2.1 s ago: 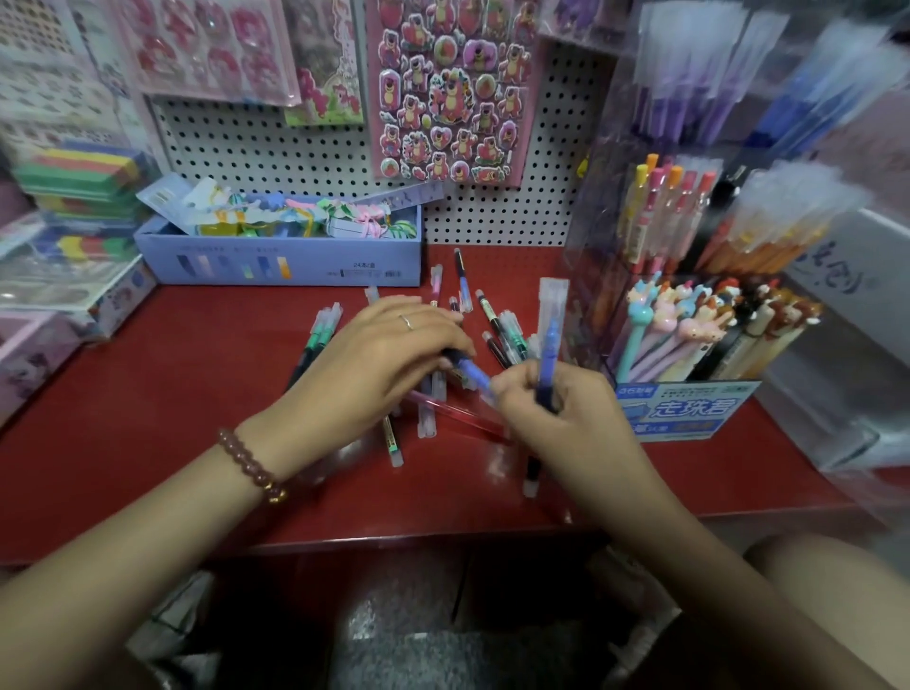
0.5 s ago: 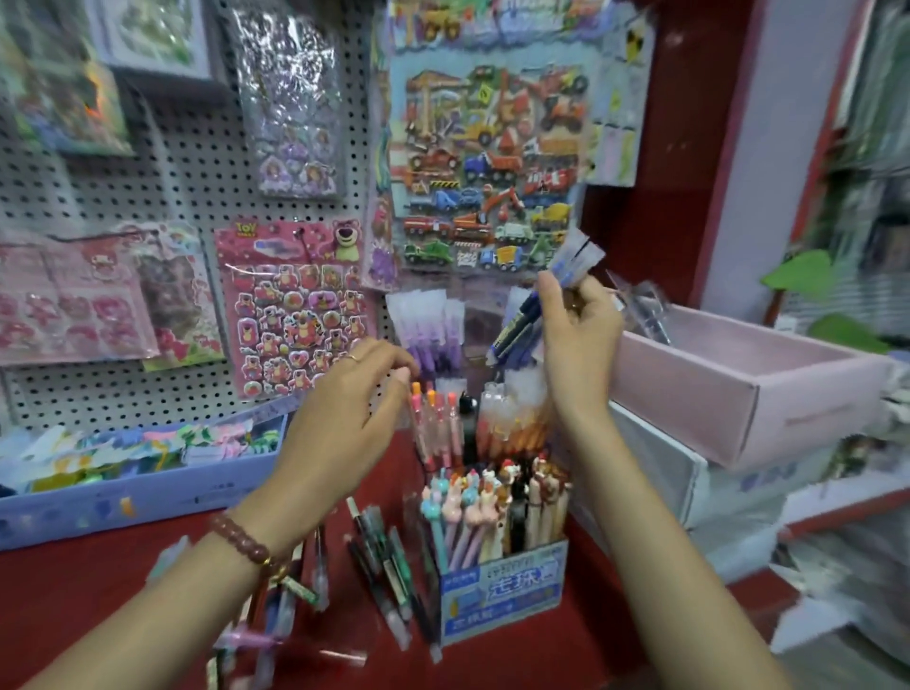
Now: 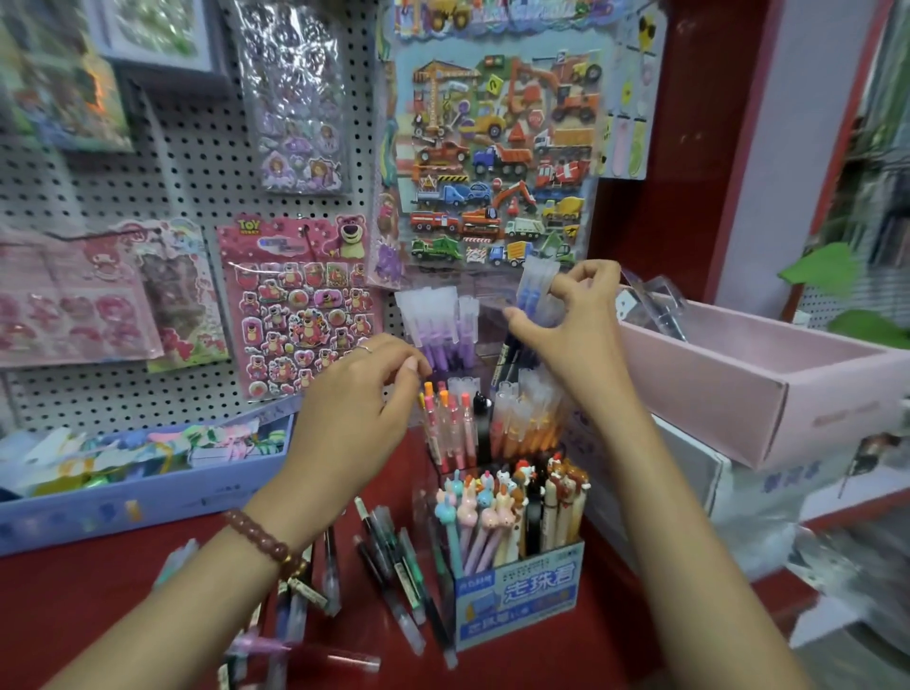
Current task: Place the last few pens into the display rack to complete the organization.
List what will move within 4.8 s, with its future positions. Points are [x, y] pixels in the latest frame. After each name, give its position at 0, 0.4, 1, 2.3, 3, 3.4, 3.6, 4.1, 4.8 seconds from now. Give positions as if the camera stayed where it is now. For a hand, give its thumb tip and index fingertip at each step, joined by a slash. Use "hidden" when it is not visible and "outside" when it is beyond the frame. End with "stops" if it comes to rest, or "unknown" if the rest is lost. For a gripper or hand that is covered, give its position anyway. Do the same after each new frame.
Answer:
blue pen with frosted cap: [523, 324] [521, 342] hidden hidden hidden hidden hidden hidden hidden
blue pen with frosted cap: [515, 322] [510, 341] hidden hidden hidden hidden hidden hidden hidden
blue pen with frosted cap: hidden hidden hidden hidden [263, 624] [263, 624] [280, 627] [336, 553] [369, 578]
pink pen with red barrel: [306, 654] [306, 654] [306, 654] [306, 654] [260, 667] outside outside [205, 668] [205, 668]
left hand: [410, 359]/[428, 374] [409, 364]/[426, 377] [408, 367]/[428, 377] [291, 488]/[297, 495] [221, 670]/[237, 663] [162, 661]/[184, 654] [153, 640]/[190, 622] [200, 548]/[237, 524] [319, 483]/[330, 489]
right hand: [505, 306]/[543, 316] [485, 332]/[534, 362] [491, 306]/[534, 261] [377, 489]/[385, 495] [299, 646]/[309, 618] [276, 661]/[241, 674] outside/[280, 664] [356, 538]/[343, 536] [380, 560]/[370, 553]

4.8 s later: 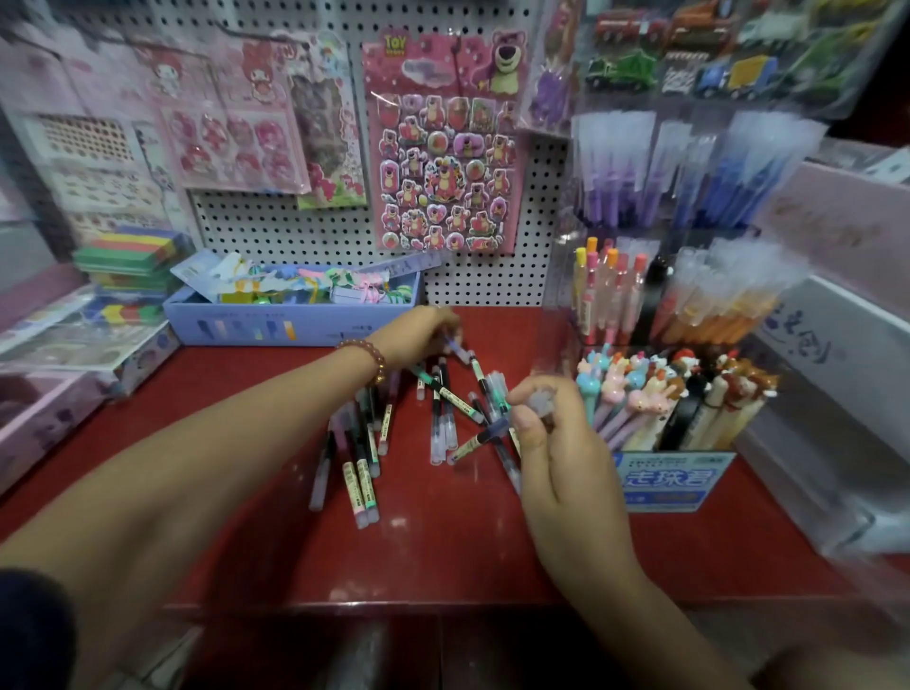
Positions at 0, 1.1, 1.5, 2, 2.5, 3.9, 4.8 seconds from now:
blue pen with frosted cap: [500, 427] [824, 128] [859, 86] [742, 185] hidden hidden hidden
blue pen with frosted cap: [449, 339] [778, 130] [843, 74] [727, 177] hidden hidden hidden
left hand: [442, 340]/[451, 347] [708, 126]/[732, 151] [705, 178]/[735, 160] [732, 159]/[710, 92] [727, 200]/[691, 124] [732, 128]/[714, 129] [715, 184]/[705, 119]
right hand: [517, 412]/[505, 404] outside outside [758, 108]/[781, 91] [755, 152]/[797, 47] [768, 168]/[760, 130] [792, 153]/[750, 132]

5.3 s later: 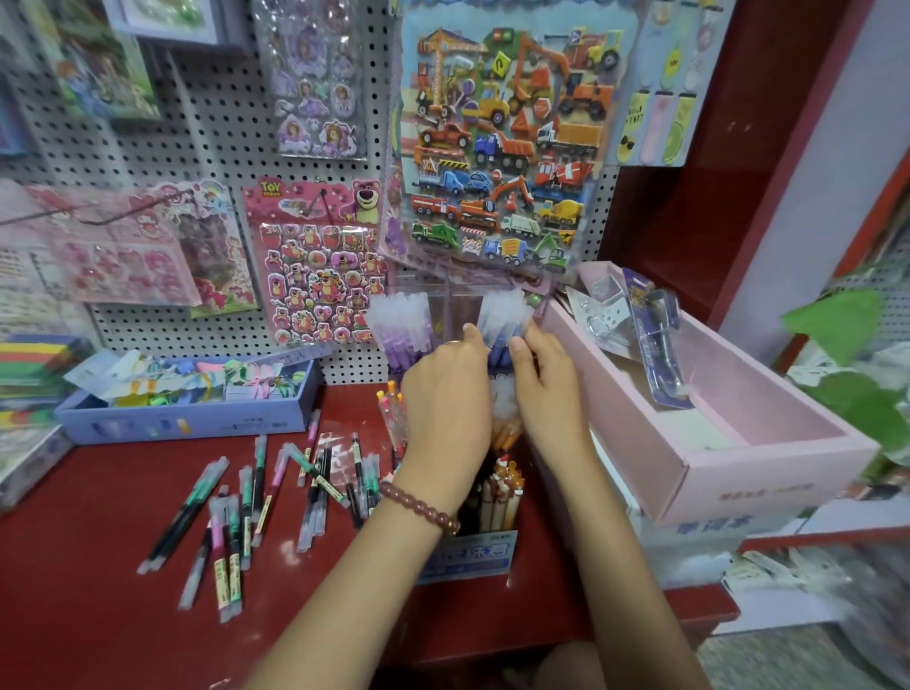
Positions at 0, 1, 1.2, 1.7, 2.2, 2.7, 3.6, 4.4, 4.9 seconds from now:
pink pen with red barrel: [219, 558] [219, 558] [219, 558] [219, 558] [219, 558] [219, 558] [220, 541] [101, 562] [186, 551]
pink pen with frosted cap: [270, 495] [270, 495] [270, 495] [270, 495] [270, 495] [270, 495] [270, 495] [269, 489] [207, 532]
left hand: [470, 341]/[466, 302] [431, 331]/[434, 321] [419, 333]/[414, 312] [428, 327]/[427, 306] [405, 344]/[398, 283] [185, 507]/[208, 502] [154, 584]/[171, 561] [94, 575]/[122, 554] [180, 577]/[205, 551]
right hand: [515, 340]/[502, 352] [509, 359]/[528, 299] [500, 364]/[478, 320] [489, 363]/[468, 308] [500, 372]/[469, 321] [297, 554]/[257, 565] [224, 587]/[228, 595] [259, 516]/[272, 532] [207, 600]/[200, 612]

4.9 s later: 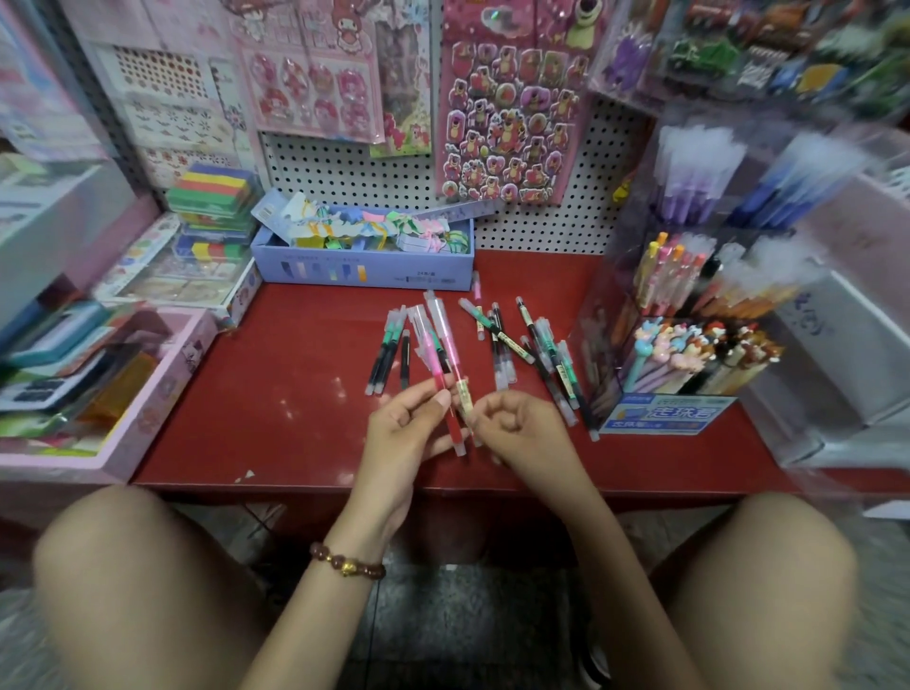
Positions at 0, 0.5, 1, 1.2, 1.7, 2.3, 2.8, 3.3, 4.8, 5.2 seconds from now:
pink pen with red barrel: [437, 377] [572, 343] [901, 121] [855, 122] [774, 173] hidden hidden hidden hidden hidden
pink pen with frosted cap: [454, 363] [589, 342] outside [870, 129] [787, 175] hidden hidden hidden hidden hidden
left hand: [448, 395]/[461, 378] [573, 387]/[592, 345] [747, 192]/[774, 141] [737, 171]/[749, 122] [729, 176]/[739, 131] [724, 178]/[739, 131] [722, 176]/[736, 130] [722, 179]/[741, 131] [415, 393]/[434, 384] [383, 384]/[402, 377]
right hand: [468, 418]/[471, 425] [596, 321]/[590, 318] outside outside [771, 149]/[841, 156] [743, 173]/[787, 137] [770, 163]/[829, 115] [765, 153]/[816, 126] [493, 314]/[487, 300] [474, 325]/[488, 329]

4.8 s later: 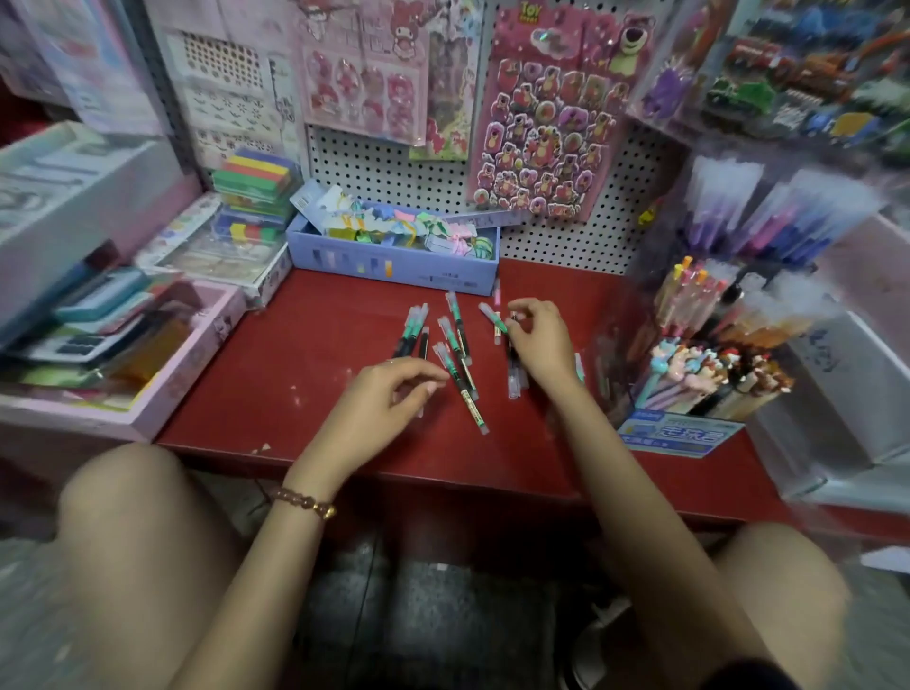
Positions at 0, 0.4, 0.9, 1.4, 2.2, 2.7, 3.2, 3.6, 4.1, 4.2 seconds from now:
pink pen with frosted cap: [498, 310] [499, 318] [502, 328] [446, 357] [456, 368] [805, 240] [871, 214] [842, 207] hidden hidden
left hand: [433, 386]/[452, 379] [403, 374]/[423, 369] [423, 388]/[441, 384] [440, 382]/[452, 360] [464, 362]/[482, 351] [727, 284]/[765, 266] [719, 278]/[738, 245] [704, 261]/[714, 246] [688, 255]/[709, 250] [687, 255]/[710, 251]
right hand: [512, 320]/[507, 307] [493, 329]/[505, 335] [498, 344]/[512, 344] [451, 406]/[459, 410] [529, 378]/[518, 347] [888, 203]/[855, 236] outside [862, 182]/outside [785, 195]/[871, 157] [778, 195]/[904, 155]

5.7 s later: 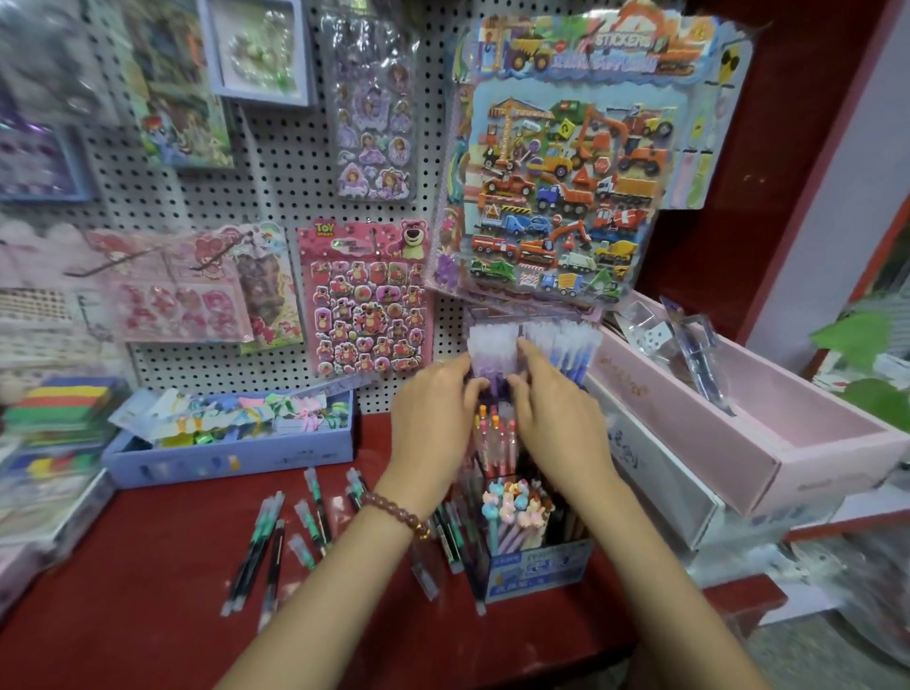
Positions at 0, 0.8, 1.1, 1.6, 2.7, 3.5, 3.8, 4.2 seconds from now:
green pen with cream label: hidden hidden hidden hidden [320, 577] [198, 554] [223, 556] [215, 557]
left hand: [482, 373]/[469, 387] [486, 377]/[474, 385] [489, 377]/[475, 364] [481, 389]/[464, 356] [205, 659]/[219, 620] [218, 585]/[204, 581] [239, 589]/[226, 587] [220, 595]/[209, 603]
right hand: [513, 365]/[520, 324] [543, 360]/[545, 323] [532, 362]/[534, 316] [539, 352]/[551, 297] [338, 622]/[348, 630] [273, 637]/[259, 650] [294, 637]/[279, 649] [303, 627]/[286, 641]

